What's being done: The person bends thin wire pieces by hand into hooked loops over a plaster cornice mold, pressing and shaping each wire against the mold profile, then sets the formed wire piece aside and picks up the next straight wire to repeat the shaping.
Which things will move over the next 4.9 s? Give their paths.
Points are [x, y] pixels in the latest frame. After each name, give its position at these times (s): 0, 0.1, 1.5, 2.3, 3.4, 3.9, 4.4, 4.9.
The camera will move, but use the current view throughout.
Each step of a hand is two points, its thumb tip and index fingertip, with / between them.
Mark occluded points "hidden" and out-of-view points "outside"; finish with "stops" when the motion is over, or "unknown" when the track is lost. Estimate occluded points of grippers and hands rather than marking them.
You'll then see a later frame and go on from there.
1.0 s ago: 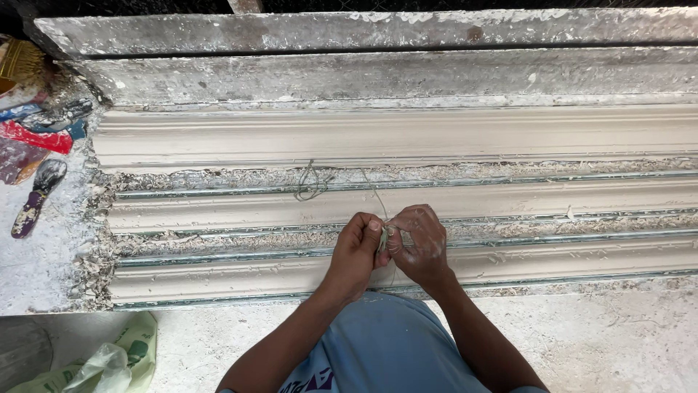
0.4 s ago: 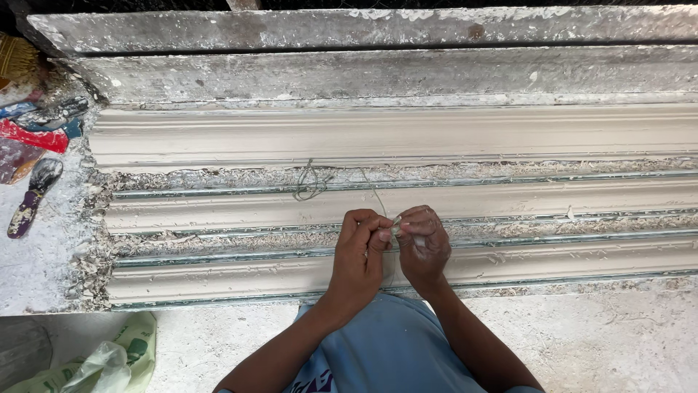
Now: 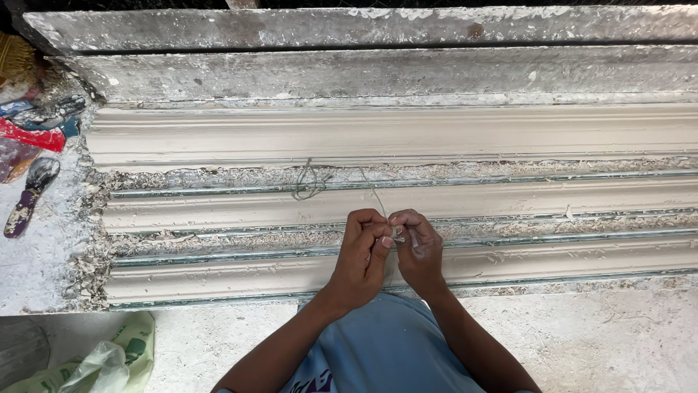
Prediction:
thin green wire bundle: [396, 233] [394, 232] [403, 219] [401, 245] [362, 236] [396, 227] [373, 219] [390, 228]
left hand: [387, 236]/[391, 233] [386, 236]/[389, 236] [395, 233]/[395, 218] [386, 249]/[371, 265] [350, 207]/[364, 203] [391, 258]/[393, 260] [348, 212]/[356, 210] [381, 237]/[373, 240]
right hand: [396, 226]/[394, 223] [392, 229]/[392, 225] [417, 213]/[418, 211] [433, 241]/[431, 252] [381, 264]/[389, 265] [410, 210]/[418, 209] [397, 225]/[410, 221] [404, 221]/[415, 216]

